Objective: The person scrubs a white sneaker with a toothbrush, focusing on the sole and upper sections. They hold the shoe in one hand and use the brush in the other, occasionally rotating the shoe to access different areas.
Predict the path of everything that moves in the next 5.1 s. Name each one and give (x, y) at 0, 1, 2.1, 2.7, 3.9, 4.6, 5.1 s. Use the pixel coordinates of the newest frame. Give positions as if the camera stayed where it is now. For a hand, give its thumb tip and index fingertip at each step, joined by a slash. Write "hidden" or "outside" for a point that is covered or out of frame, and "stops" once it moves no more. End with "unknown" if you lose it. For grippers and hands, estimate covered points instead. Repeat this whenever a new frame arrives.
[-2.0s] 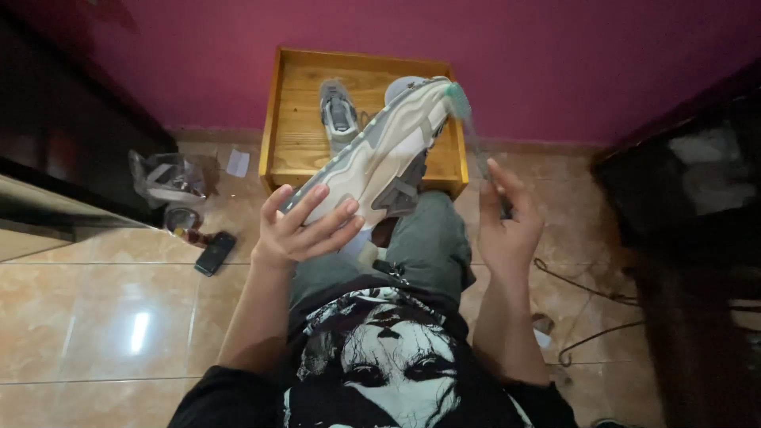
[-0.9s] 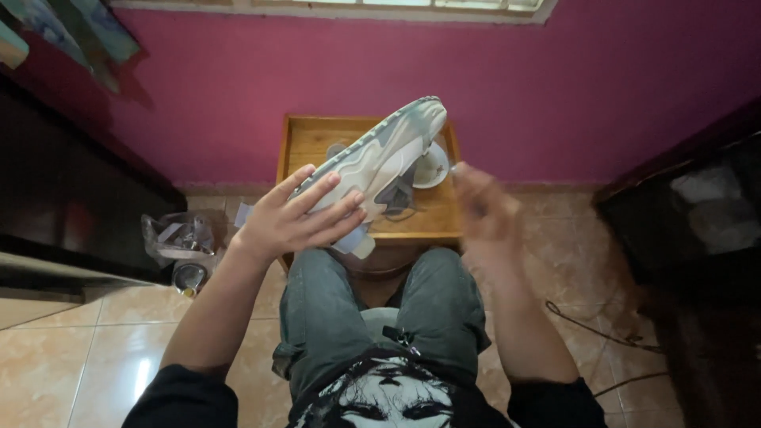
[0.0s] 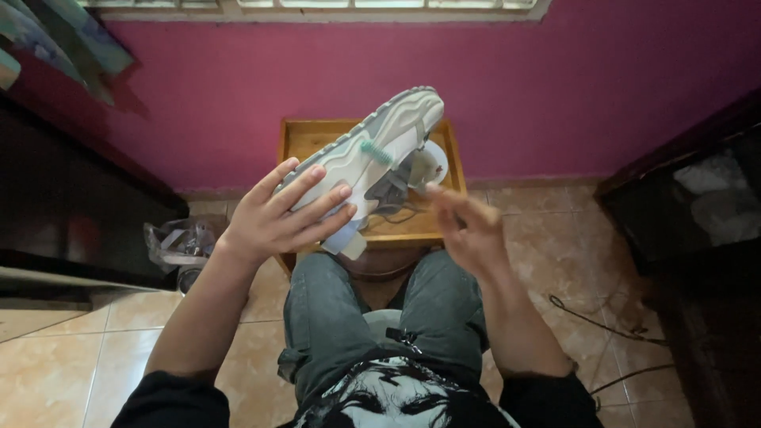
white and gray sneaker: (363, 165) (375, 158) (348, 166) (340, 152) (368, 181) (366, 218) (360, 230)
green toothbrush: (413, 184) (406, 188) (413, 179) (426, 146) (427, 182) (427, 208) (418, 223)
left hand: (327, 204)/(362, 203) (345, 193)/(371, 202) (314, 205)/(335, 218) (314, 186)/(336, 186) (344, 209)/(366, 214) (348, 248)/(366, 250) (344, 263)/(360, 263)
right hand: (435, 201)/(427, 195) (428, 204)/(425, 197) (442, 222)/(433, 202) (430, 180)/(422, 168) (438, 206)/(432, 190) (447, 230)/(439, 215) (438, 247)/(431, 231)

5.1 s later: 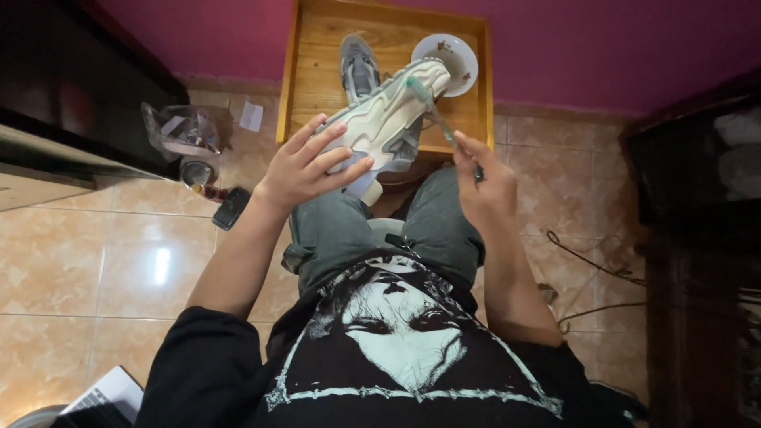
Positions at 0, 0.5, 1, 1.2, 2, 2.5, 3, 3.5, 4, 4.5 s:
white and gray sneaker: (380, 122) (375, 144) (369, 145) (386, 149) (390, 152) (402, 163) (413, 180) (405, 174) (411, 185) (414, 192)
green toothbrush: (444, 126) (440, 148) (418, 168) (410, 185) (425, 172) (443, 187) (504, 168) (448, 208) (453, 192) (515, 162)
left hand: (359, 158)/(376, 159) (356, 184)/(371, 185) (354, 192)/(370, 192) (365, 193)/(382, 195) (363, 186)/(385, 201) (368, 192)/(393, 206) (370, 224)/(398, 236) (384, 213)/(399, 225) (383, 210)/(410, 228) (375, 218)/(409, 237)
right hand: (461, 155)/(456, 136) (464, 176)/(452, 154) (448, 196)/(434, 176) (435, 201)/(428, 196) (449, 198)/(443, 198) (462, 213)/(455, 194) (519, 200)/(519, 187) (468, 229)/(467, 217) (480, 214)/(478, 203) (524, 190)/(524, 176)

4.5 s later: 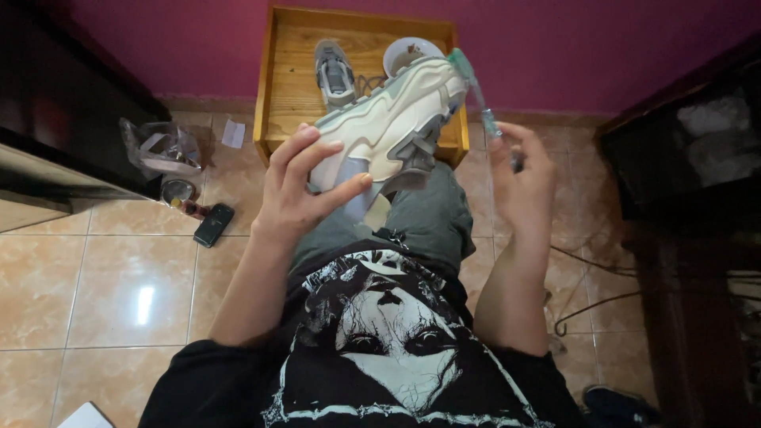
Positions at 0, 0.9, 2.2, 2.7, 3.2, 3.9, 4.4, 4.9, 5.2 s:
white and gray sneaker: (383, 133) (339, 84) (353, 85) (348, 87) (357, 90) (411, 115) (384, 101) (369, 100) (367, 97)
green toothbrush: (485, 111) (462, 104) (390, 153) (394, 146) (394, 152) (472, 128) (446, 121) (423, 142) (429, 138)
left hand: (346, 166)/(381, 181) (310, 130)/(252, 118) (325, 135)/(271, 118) (316, 128)/(273, 126) (306, 139)/(316, 125) (343, 150)/(360, 147) (306, 140)/(351, 131) (294, 148)/(344, 132) (292, 148)/(344, 130)
right hand: (497, 137)/(496, 126) (462, 143)/(460, 129) (408, 166)/(408, 158) (407, 161)/(410, 154) (406, 160)/(406, 155) (444, 144)/(471, 119) (478, 142)/(464, 143) (441, 155)/(435, 151) (444, 153)/(434, 153)

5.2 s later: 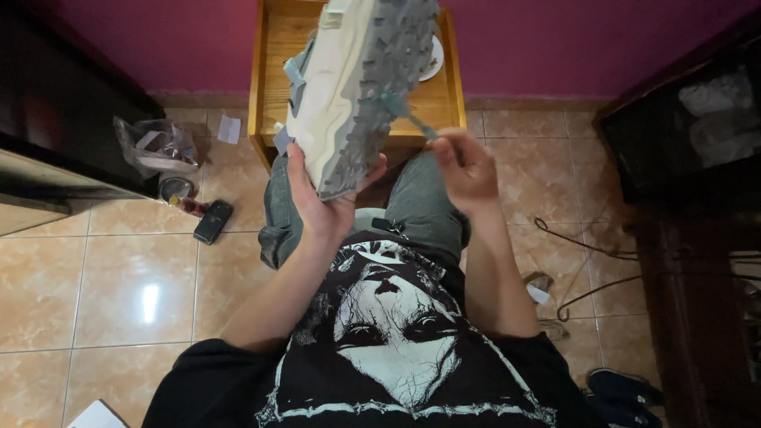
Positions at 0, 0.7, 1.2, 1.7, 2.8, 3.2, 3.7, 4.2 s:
white and gray sneaker: (357, 88) (444, 139) (414, 135) (398, 149) (318, 105) (326, 110) (336, 116) (327, 115)
green toothbrush: (422, 128) (617, 135) (530, 109) (511, 99) (367, 154) (377, 159) (401, 117) (406, 119)
left hand: (283, 143)/(335, 123) (350, 150)/(319, 114) (389, 216)/(316, 93) (319, 203)/(322, 124) (332, 163)/(209, 104) (342, 180)/(234, 134) (350, 187)/(251, 141) (347, 173)/(245, 124)
right hand: (438, 143)/(429, 143) (572, 140)/(538, 99) (518, 99)/(484, 122) (497, 113)/(457, 98) (390, 186)/(381, 175) (403, 187)/(395, 166) (432, 152)/(420, 142) (417, 158)/(414, 153)

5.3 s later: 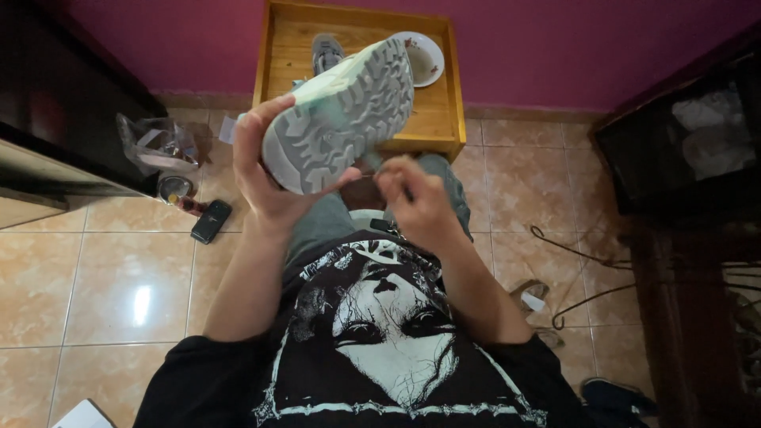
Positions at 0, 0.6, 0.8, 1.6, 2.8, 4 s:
white and gray sneaker: (340, 115) (316, 105) (311, 106) (323, 116) (305, 101) (304, 98)
green toothbrush: (369, 153) (413, 122) (420, 123) (449, 102) (431, 107) (404, 124)
left hand: (359, 160)/(249, 111) (328, 167)/(181, 130) (325, 178)/(187, 144) (333, 187)/(201, 153) (320, 172)/(193, 138) (322, 167)/(206, 133)
right hand: (382, 180)/(378, 181) (435, 148)/(418, 157) (435, 156)/(424, 161) (454, 137)/(445, 148) (440, 147)/(431, 156) (417, 157)/(412, 160)

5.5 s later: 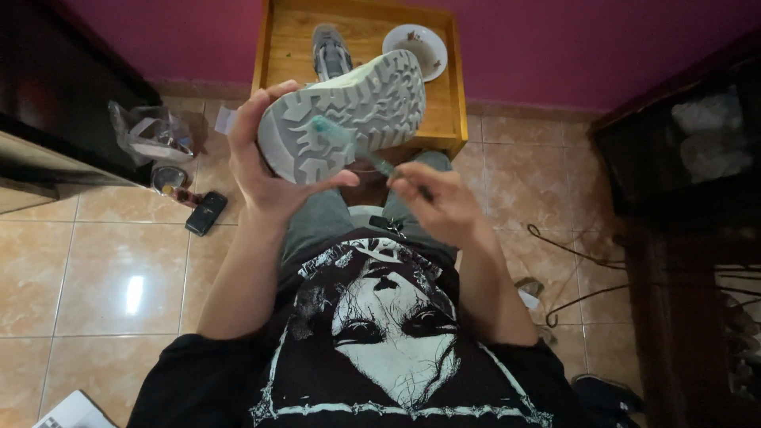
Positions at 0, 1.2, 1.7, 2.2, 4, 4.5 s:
white and gray sneaker: (342, 117) (363, 145) (362, 147) (362, 143) (328, 116) (315, 117)
green toothbrush: (372, 159) (400, 180) (398, 175) (397, 160) (347, 151) (334, 158)
left hand: (352, 189)/(261, 98) (385, 190)/(337, 101) (387, 192)/(344, 106) (385, 183)/(334, 98) (357, 165)/(311, 122) (346, 170)/(298, 127)
right hand: (396, 187)/(389, 189) (414, 186)/(410, 186) (413, 185)/(407, 179) (421, 180)/(415, 177) unknown

